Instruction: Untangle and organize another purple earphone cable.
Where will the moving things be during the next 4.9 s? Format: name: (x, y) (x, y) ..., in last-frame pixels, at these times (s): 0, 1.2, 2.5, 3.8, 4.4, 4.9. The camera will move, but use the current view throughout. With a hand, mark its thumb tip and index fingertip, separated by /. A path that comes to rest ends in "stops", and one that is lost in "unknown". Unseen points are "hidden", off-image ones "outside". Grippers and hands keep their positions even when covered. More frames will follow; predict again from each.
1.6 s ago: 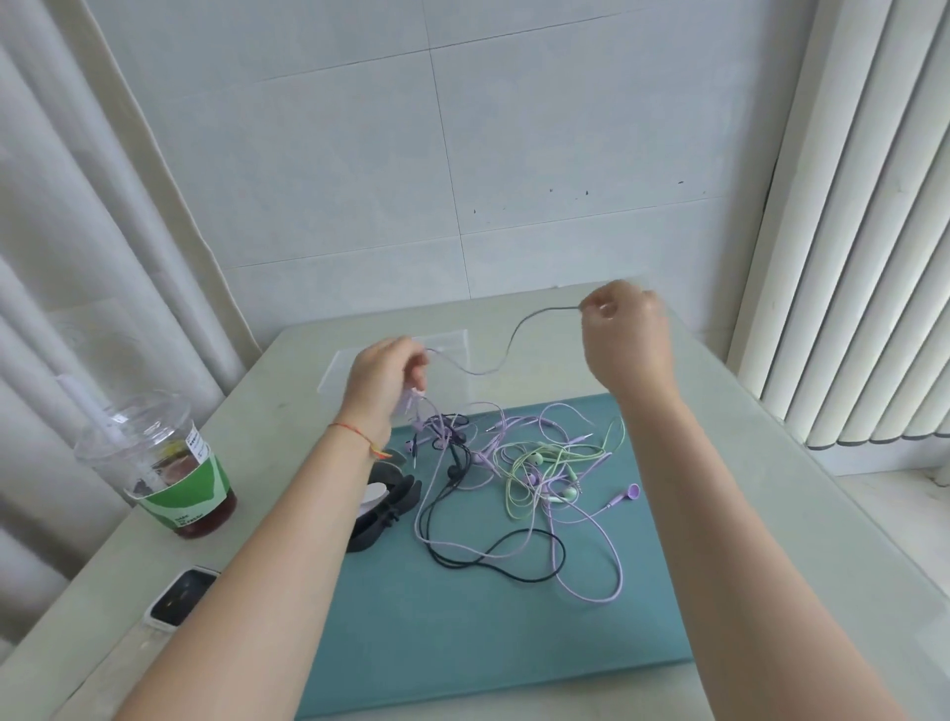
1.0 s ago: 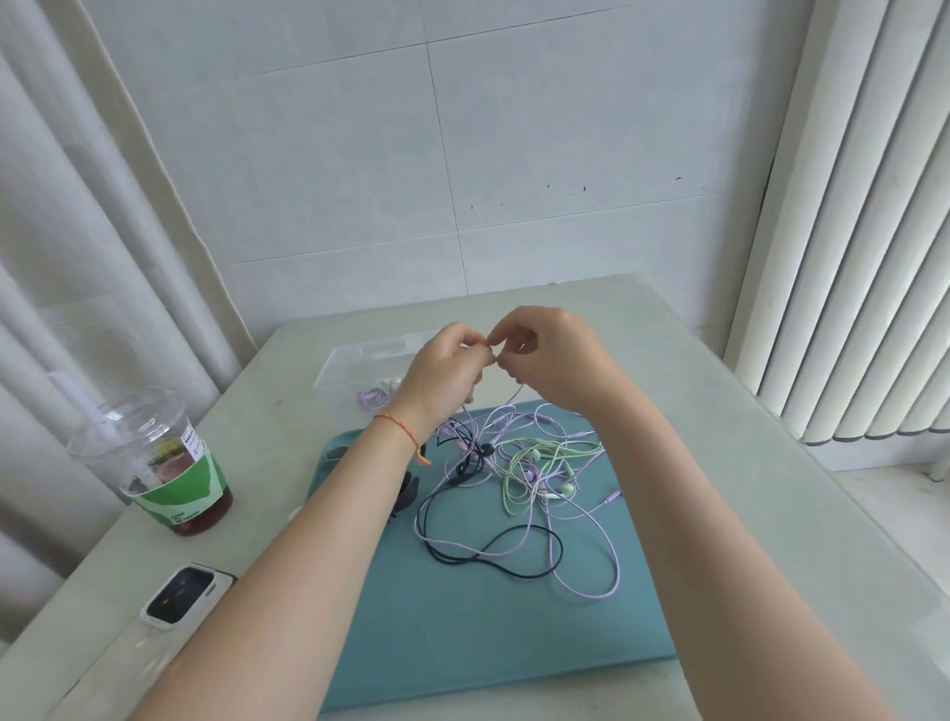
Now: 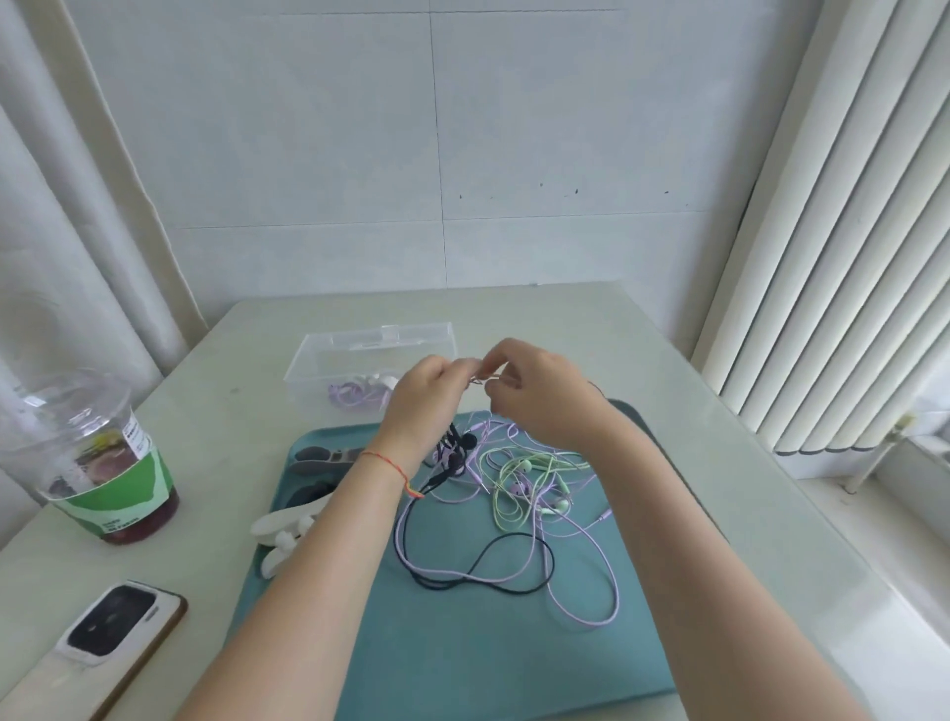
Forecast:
purple earphone cable: (484, 381) (479, 383) (498, 356) (462, 337) (436, 352) (478, 336)
black earphone cable: (453, 468) (435, 461) (438, 434) (433, 477) stops
left hand: (476, 357)/(466, 388) (473, 369)/(478, 360) (442, 360)/(460, 351) (485, 387)/(500, 371) (448, 345)/(472, 351) (418, 324)/(447, 346)
right hand: (492, 377)/(479, 373) (485, 383)/(485, 391) (522, 359)/(520, 344) (509, 341)/(486, 354) (469, 389)/(465, 388) (508, 379)/(490, 390)

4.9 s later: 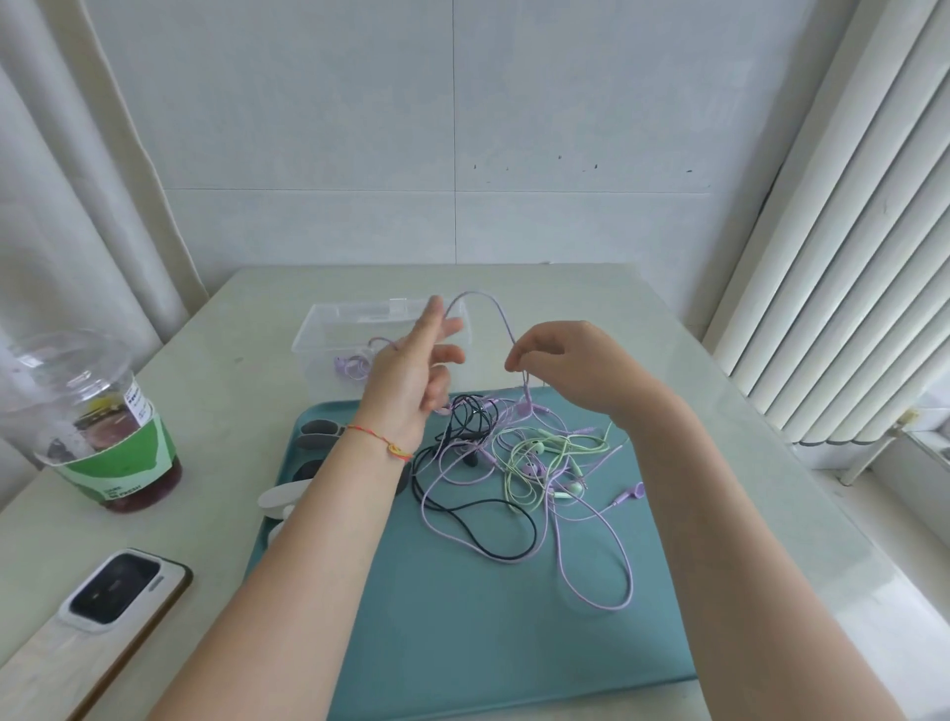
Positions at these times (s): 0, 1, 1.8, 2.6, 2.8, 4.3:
purple earphone cable: (497, 312) (453, 348) (468, 328) (478, 338) (468, 386) (536, 316)
left hand: (436, 297)/(463, 322) (384, 327)/(396, 340) (402, 294)/(425, 322) (316, 335)/(334, 338) (389, 336)/(402, 339) (452, 344)/(437, 367)
right hand: (527, 358)/(508, 369) (550, 368)/(534, 382) (521, 362)/(519, 378) (570, 336)/(570, 324) (560, 344)/(546, 333) (633, 313)/(614, 314)

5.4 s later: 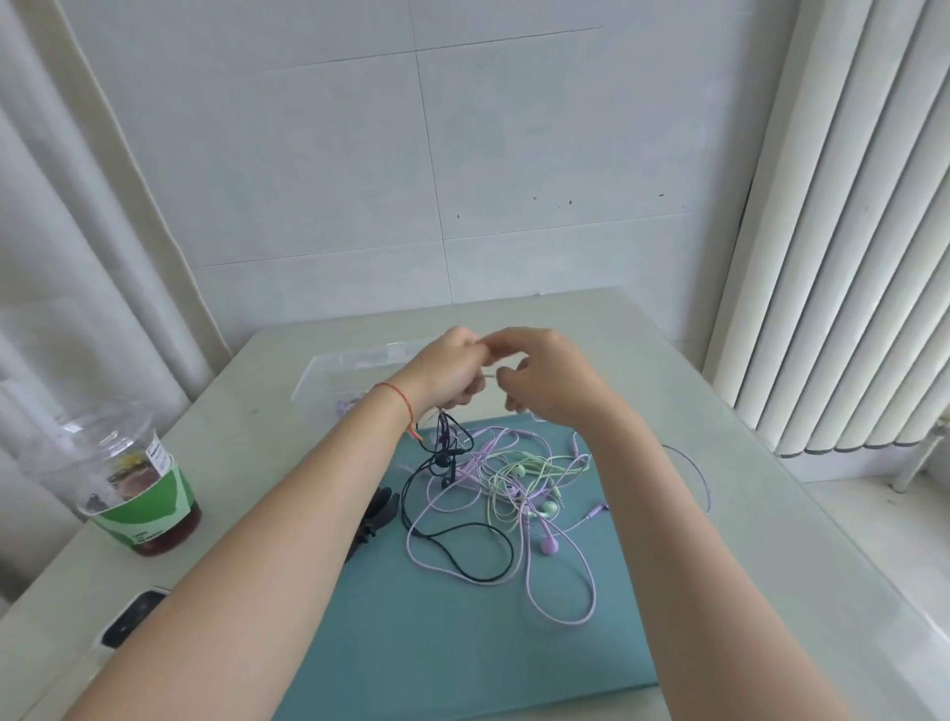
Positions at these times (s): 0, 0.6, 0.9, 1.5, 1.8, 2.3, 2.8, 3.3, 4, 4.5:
purple earphone cable: (493, 378) (555, 415) (480, 402) (487, 406) (472, 394) (489, 349) (484, 362) (460, 404) (484, 354) (466, 408)
black earphone cable: (445, 461) (437, 471) (453, 454) (463, 431) (435, 405) (452, 388) (458, 442) (434, 459) (454, 436) (439, 443)
left hand: (485, 355)/(490, 360) (455, 420)/(469, 419) (473, 391)/(482, 382) (430, 391)/(437, 395) (365, 374)/(371, 369) (414, 410)/(434, 387) (468, 411)/(459, 407) (432, 407)/(436, 409) (453, 416)/(463, 404) (412, 398)/(423, 403)
right hand: (506, 368)/(479, 342) (562, 356)/(547, 361) (484, 390)/(465, 379) (487, 394)/(487, 402) (479, 380)/(479, 390) (508, 333)/(494, 339) (499, 332)/(491, 342) (473, 378)/(480, 394) (519, 311)/(499, 314) (461, 401)/(480, 406)

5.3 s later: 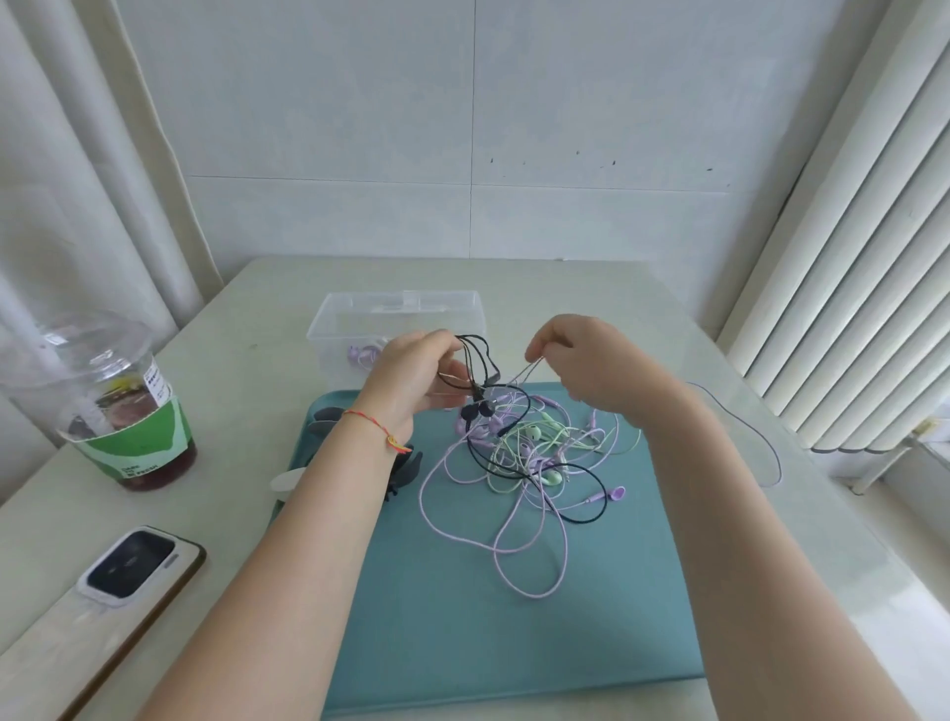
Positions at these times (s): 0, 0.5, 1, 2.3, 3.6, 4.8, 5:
purple earphone cable: (525, 372) (511, 366) (514, 366) (521, 334) (521, 337) (511, 355) (495, 376)
black earphone cable: (482, 398) (484, 393) (496, 377) (509, 417) (521, 434) (515, 451) (515, 451)
left hand: (456, 345)/(457, 351) (458, 343)/(465, 356) (458, 404)/(469, 369) (498, 422)/(500, 399) (515, 398)/(514, 401) (498, 301)/(537, 331) (507, 332)/(485, 375)
right hand: (556, 346)/(528, 358) (527, 351)/(522, 367) (523, 317)/(514, 329) (556, 273)/(544, 284) (547, 273)/(529, 283) (489, 353)/(484, 363) (495, 371)/(495, 344)

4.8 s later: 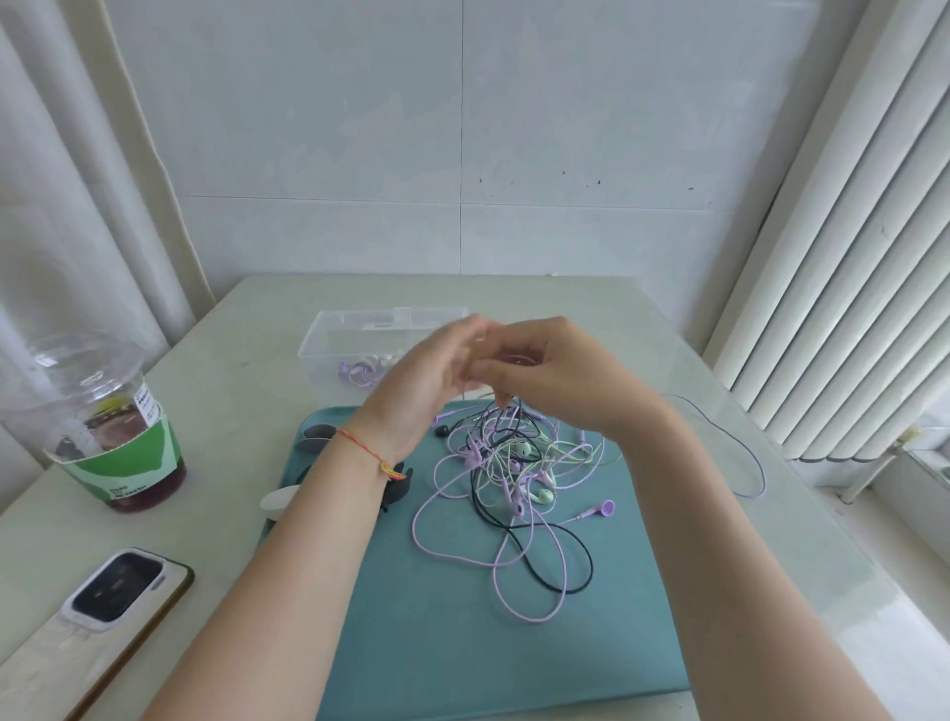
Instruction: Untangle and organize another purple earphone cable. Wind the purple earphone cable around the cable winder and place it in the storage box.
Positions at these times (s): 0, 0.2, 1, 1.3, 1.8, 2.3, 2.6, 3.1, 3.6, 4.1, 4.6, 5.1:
purple earphone cable: (497, 372) (482, 392) (500, 380) (509, 323) (483, 367) (495, 358) (442, 355) (431, 377) (477, 373) (449, 356) (445, 368) (470, 360)
left hand: (484, 320)/(523, 348) (494, 349)/(473, 391) (509, 364)/(511, 397) (459, 332)/(459, 344) (480, 355)/(483, 374) (498, 356)/(539, 379) (418, 286)/(451, 269) (415, 317)/(438, 312) (490, 349)/(509, 394) (422, 294)/(462, 282) (429, 309)/(463, 303) (467, 358)/(471, 382)
right hand: (476, 370)/(471, 380) (483, 387)/(483, 360) (517, 359)/(513, 356) (598, 321)/(583, 322) (498, 351)/(481, 357) (562, 312)/(546, 319) (467, 396)/(456, 414) (442, 445)/(435, 459) (500, 338)/(507, 353) (458, 392)/(473, 421) (453, 379)/(466, 411) (481, 363)/(458, 357)

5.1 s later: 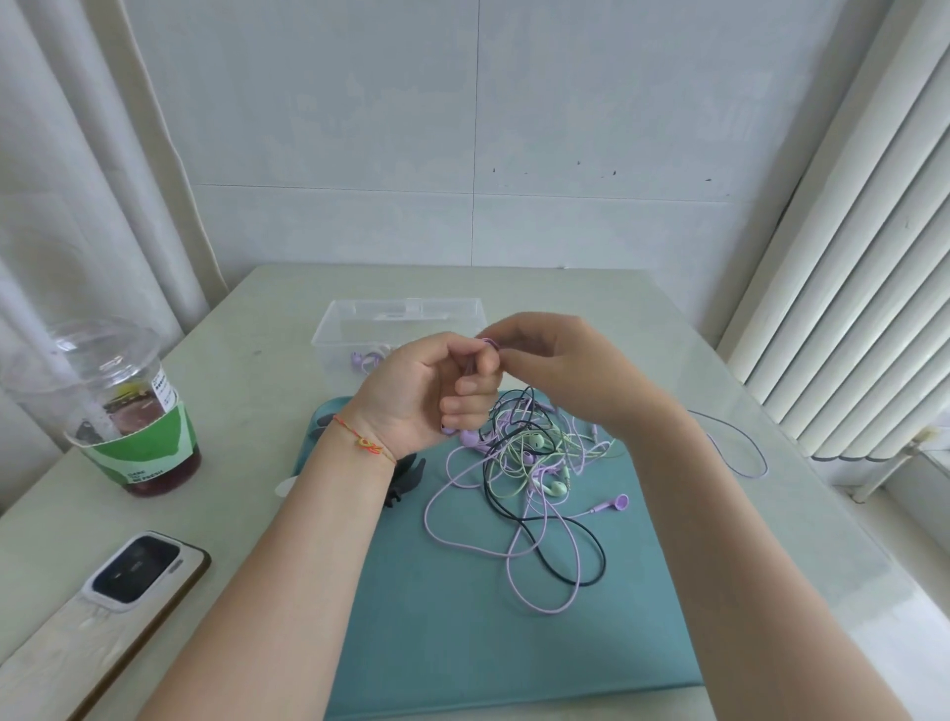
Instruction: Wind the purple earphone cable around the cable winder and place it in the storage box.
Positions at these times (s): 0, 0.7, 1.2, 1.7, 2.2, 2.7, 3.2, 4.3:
purple earphone cable: (487, 351) (473, 419) (489, 393) (455, 361) (445, 383) (489, 395) (436, 358) (452, 354)
left hand: (484, 349)/(489, 373) (493, 385)/(519, 411) (479, 336)/(474, 369) (422, 287)/(459, 270) (440, 310)/(471, 315) (509, 343)/(529, 367) (404, 296)/(429, 281) (418, 288)/(454, 280)
right hand: (498, 354)/(475, 347) (511, 366)/(496, 369) (503, 343)/(495, 347) (474, 381)/(479, 411) (472, 372)/(470, 389) (517, 324)/(513, 339) (455, 416)/(458, 432) (470, 402)/(473, 417)

